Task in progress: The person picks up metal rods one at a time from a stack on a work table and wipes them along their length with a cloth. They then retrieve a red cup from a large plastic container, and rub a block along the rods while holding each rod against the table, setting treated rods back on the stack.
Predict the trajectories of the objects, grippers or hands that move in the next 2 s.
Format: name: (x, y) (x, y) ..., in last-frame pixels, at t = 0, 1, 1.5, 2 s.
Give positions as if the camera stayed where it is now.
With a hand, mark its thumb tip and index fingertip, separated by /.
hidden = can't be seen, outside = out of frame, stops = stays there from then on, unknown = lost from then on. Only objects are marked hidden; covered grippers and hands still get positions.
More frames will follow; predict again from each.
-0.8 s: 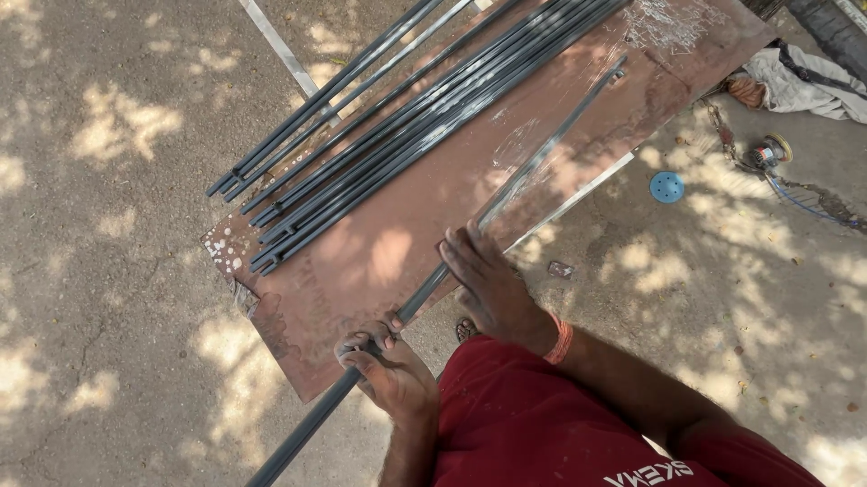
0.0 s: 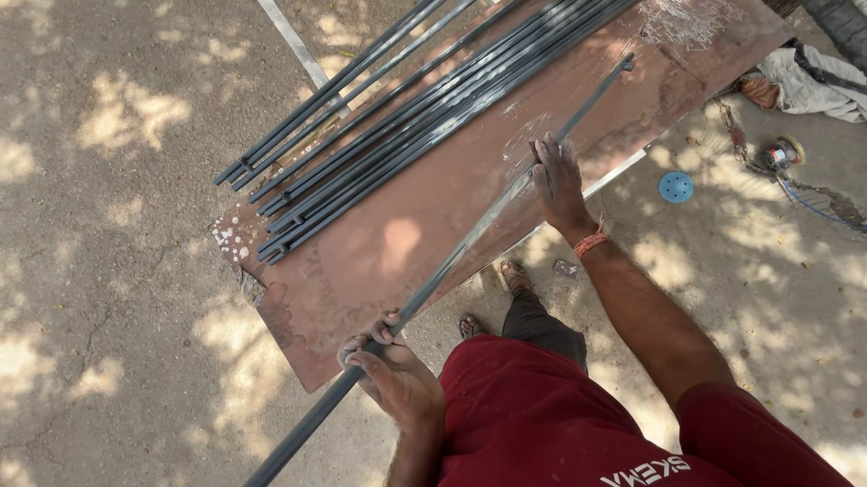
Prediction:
long grey metal rod: (428, 289) (421, 283) (414, 282) (412, 280)
left hand: (352, 359)/(363, 337) (374, 340)/(354, 336) (372, 335)/(353, 331) (371, 333)/(352, 331)
right hand: (529, 166)/(529, 140) (518, 192)/(518, 160) (508, 203)/(506, 167) (491, 217)/(489, 180)

